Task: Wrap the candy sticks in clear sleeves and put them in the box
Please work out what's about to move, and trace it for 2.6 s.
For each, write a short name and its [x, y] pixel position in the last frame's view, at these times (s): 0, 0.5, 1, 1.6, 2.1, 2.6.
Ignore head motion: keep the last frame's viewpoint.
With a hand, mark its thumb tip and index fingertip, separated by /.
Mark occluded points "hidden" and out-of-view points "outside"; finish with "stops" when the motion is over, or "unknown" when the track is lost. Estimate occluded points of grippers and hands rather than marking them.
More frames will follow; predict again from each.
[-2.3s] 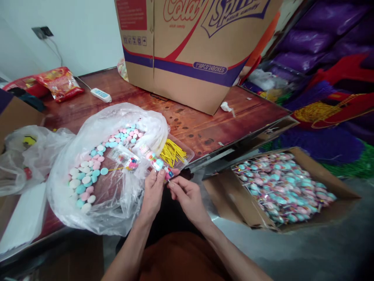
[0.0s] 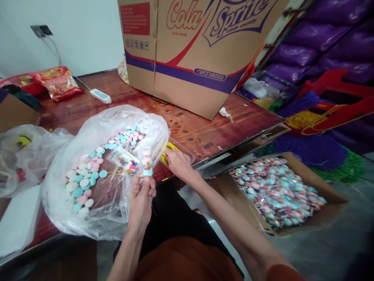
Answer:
pastel candy stick in clear sleeve: [147, 163] [162, 161] [166, 161] [179, 167] [177, 162] [184, 159]
gold twist tie: hidden [157, 177] [156, 174] [169, 183] hidden hidden
left hand: [152, 177]/[148, 180] [159, 173]/[156, 175] [164, 174]/[162, 183] [177, 185]/[170, 179] [175, 182]/[174, 179] [179, 180]/[180, 177]
right hand: [168, 156]/[164, 156] [168, 178]/[168, 182] [166, 177]/[168, 181] [176, 182]/[178, 184] [181, 181]/[174, 180] [184, 179]/[185, 182]

